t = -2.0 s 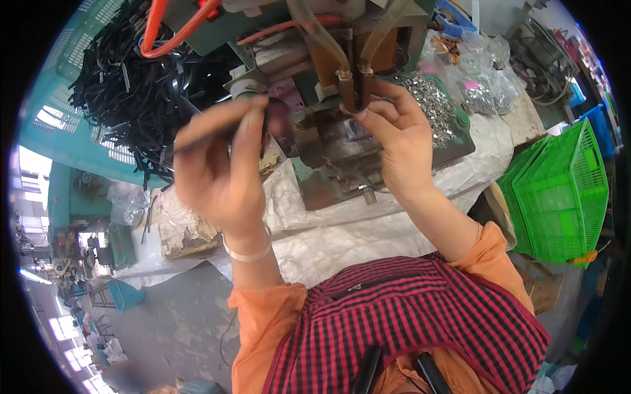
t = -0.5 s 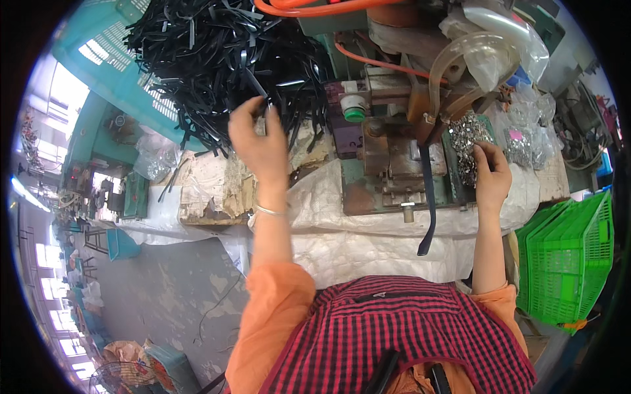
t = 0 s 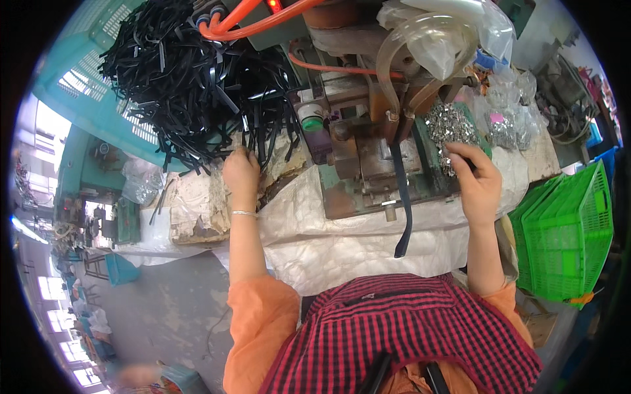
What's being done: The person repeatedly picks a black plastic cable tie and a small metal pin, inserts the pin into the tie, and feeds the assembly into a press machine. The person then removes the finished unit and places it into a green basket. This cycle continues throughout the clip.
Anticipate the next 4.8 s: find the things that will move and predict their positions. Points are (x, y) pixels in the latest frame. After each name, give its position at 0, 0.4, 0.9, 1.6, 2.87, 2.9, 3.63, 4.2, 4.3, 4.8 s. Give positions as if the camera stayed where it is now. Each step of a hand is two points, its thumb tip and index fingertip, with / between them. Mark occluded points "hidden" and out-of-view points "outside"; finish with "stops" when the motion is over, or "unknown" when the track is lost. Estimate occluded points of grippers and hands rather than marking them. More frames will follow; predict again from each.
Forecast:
black plastic strip: hidden (260, 166) (296, 166) (295, 158) (407, 197) (407, 197) (407, 197) (407, 197) (407, 197) hidden
black plastic strip: hidden hidden hidden hidden hidden hidden hidden (270, 188) (274, 176) (400, 202)
left hand: (253, 152)/(248, 155) (250, 162)/(249, 155) (288, 173)/(287, 147) (321, 150)/(317, 146) (302, 134)/(275, 116) (295, 125)/(267, 109) (256, 146)/(259, 145) (254, 161)/(268, 173) (255, 167)/(274, 167) (410, 195)/(412, 176)
right hand: (450, 155)/(448, 141) (404, 136)/(411, 113) (392, 144)/(401, 118) (402, 178)/(411, 116) (449, 131)/(449, 128) (450, 131)/(449, 128) (409, 136)/(410, 120) (413, 164)/(415, 129) (441, 154)/(444, 134) (455, 136)/(459, 134)

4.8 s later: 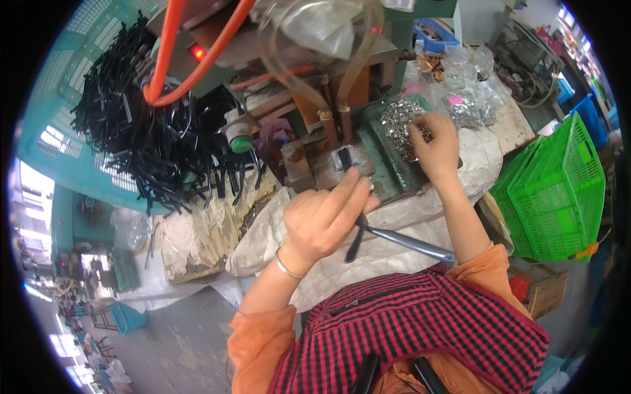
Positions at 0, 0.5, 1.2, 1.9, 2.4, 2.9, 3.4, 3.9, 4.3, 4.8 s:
black plastic strip: hidden hidden hidden hidden (350, 205) (362, 203) (358, 204) (358, 204) (358, 204) (366, 197)
left hand: (371, 199)/(366, 182) (370, 218)/(360, 194) (230, 208)/(225, 206) (226, 189)/(223, 181) (351, 213)/(353, 201) (364, 209)/(370, 205) (250, 166)/(242, 160) (242, 140)/(236, 141) (199, 147)/(196, 143) (223, 183)/(233, 171)
right hand: (413, 129)/(417, 126) (419, 133)/(421, 128) (442, 150)/(445, 146) (350, 144)/(359, 110) (413, 148)/(414, 132) (428, 124)/(429, 120) (441, 136)/(439, 131) (443, 148)/(441, 141) (379, 143)/(381, 122) (345, 151)/(354, 109)

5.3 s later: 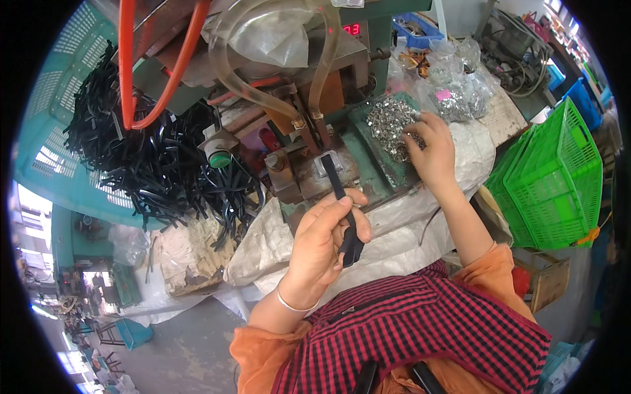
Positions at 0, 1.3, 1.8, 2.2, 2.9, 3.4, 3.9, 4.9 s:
black plastic strip: hidden hidden (230, 200) (337, 214) (346, 209) (346, 209) (346, 209) hidden
left hand: (341, 192)/(361, 195) (222, 192)/(223, 183) (208, 192)/(213, 189) (344, 208)/(342, 203) (300, 215)/(286, 207) (214, 186)/(205, 185) (196, 183)/(192, 176) (346, 206)/(356, 201)
right hand: (408, 137)/(412, 129) (414, 157)/(409, 144) (338, 149)/(343, 121) (356, 161)/(352, 128) (399, 139)/(404, 133) (417, 136)/(416, 130) (355, 145)/(354, 124) (402, 142)/(405, 136)

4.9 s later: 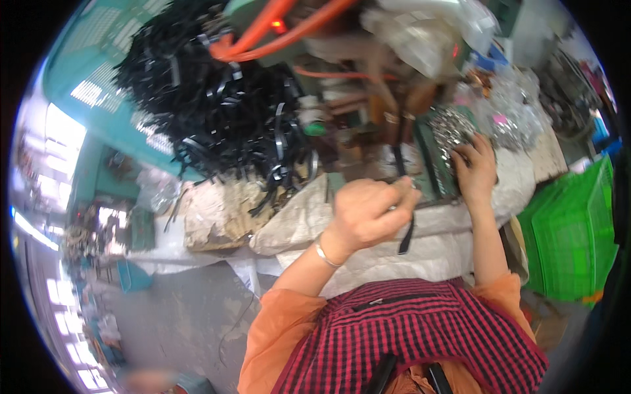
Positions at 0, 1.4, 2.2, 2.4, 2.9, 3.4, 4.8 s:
black plastic strip: hidden (285, 166) (405, 200) (409, 198) (412, 201) (412, 201) hidden
left hand: (403, 198)/(417, 195) (282, 158)/(286, 159) (416, 205)/(417, 199) (417, 208)/(418, 200) (308, 147)/(275, 125) (259, 172)/(252, 163) (413, 202)/(416, 196)
right hand: (458, 154)/(461, 149) (409, 142)/(412, 124) (456, 156)/(462, 146) (460, 152)/(464, 147) (454, 135)/(455, 130) (479, 165)/(479, 158) (459, 150)/(462, 144)

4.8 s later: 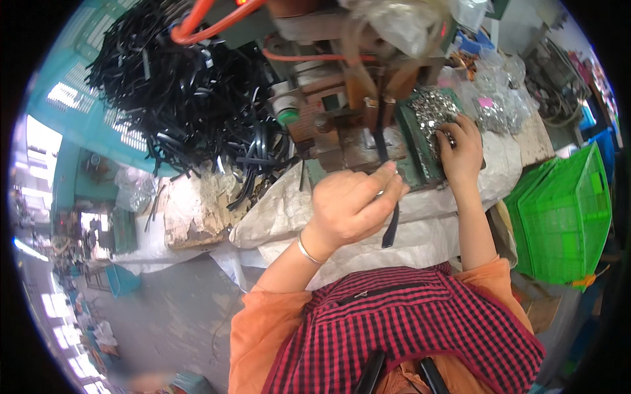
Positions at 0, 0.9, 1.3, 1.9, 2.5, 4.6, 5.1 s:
black plastic strip: hidden hidden (259, 156) (381, 190) (388, 188) (447, 230) hidden
left hand: (396, 188)/(399, 183) (242, 159)/(238, 156) (263, 149)/(264, 153) (391, 201)/(389, 193) (394, 202)/(393, 192) (387, 169)/(402, 189) (363, 205)/(364, 197)
right hand: (442, 133)/(445, 126) (470, 154)/(470, 147) (390, 126)/(399, 105) (397, 150)/(398, 110) (425, 128)/(427, 120) (446, 128)/(452, 126) (461, 133)/(462, 128)

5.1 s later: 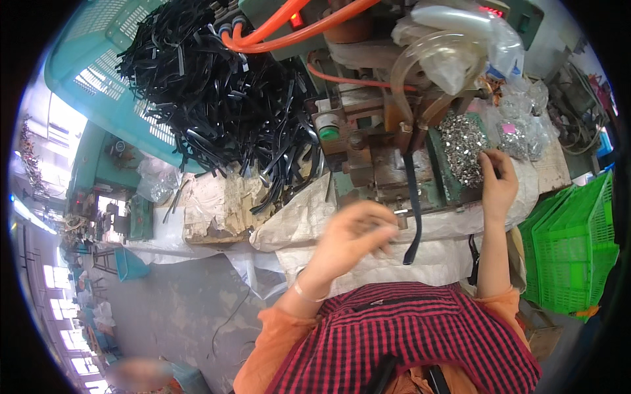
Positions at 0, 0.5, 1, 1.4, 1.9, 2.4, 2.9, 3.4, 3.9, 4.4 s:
black plastic strip: (415, 207) (415, 207) (415, 207) (409, 201) (446, 229) stops
black plastic strip: hidden hidden hidden (298, 180) (408, 206) (456, 188) (456, 188) (456, 188) hidden hidden
left hand: (387, 221)/(389, 213) (274, 149)/(273, 144) (286, 146)/(291, 154) (319, 174)/(310, 167) (424, 209)/(421, 203) (368, 202)/(361, 192) (365, 145)/(326, 131) (298, 149)/(282, 142) (272, 135)/(267, 132) (431, 200)/(442, 216)
right hand: (483, 158)/(485, 153) (476, 161)/(477, 154) (423, 146)/(429, 130) (408, 147)/(420, 124) (457, 158)/(465, 144) (494, 149)/(493, 142) (490, 146)/(490, 136) (465, 142)/(467, 124) (430, 140)/(443, 110) (472, 163)/(476, 152)

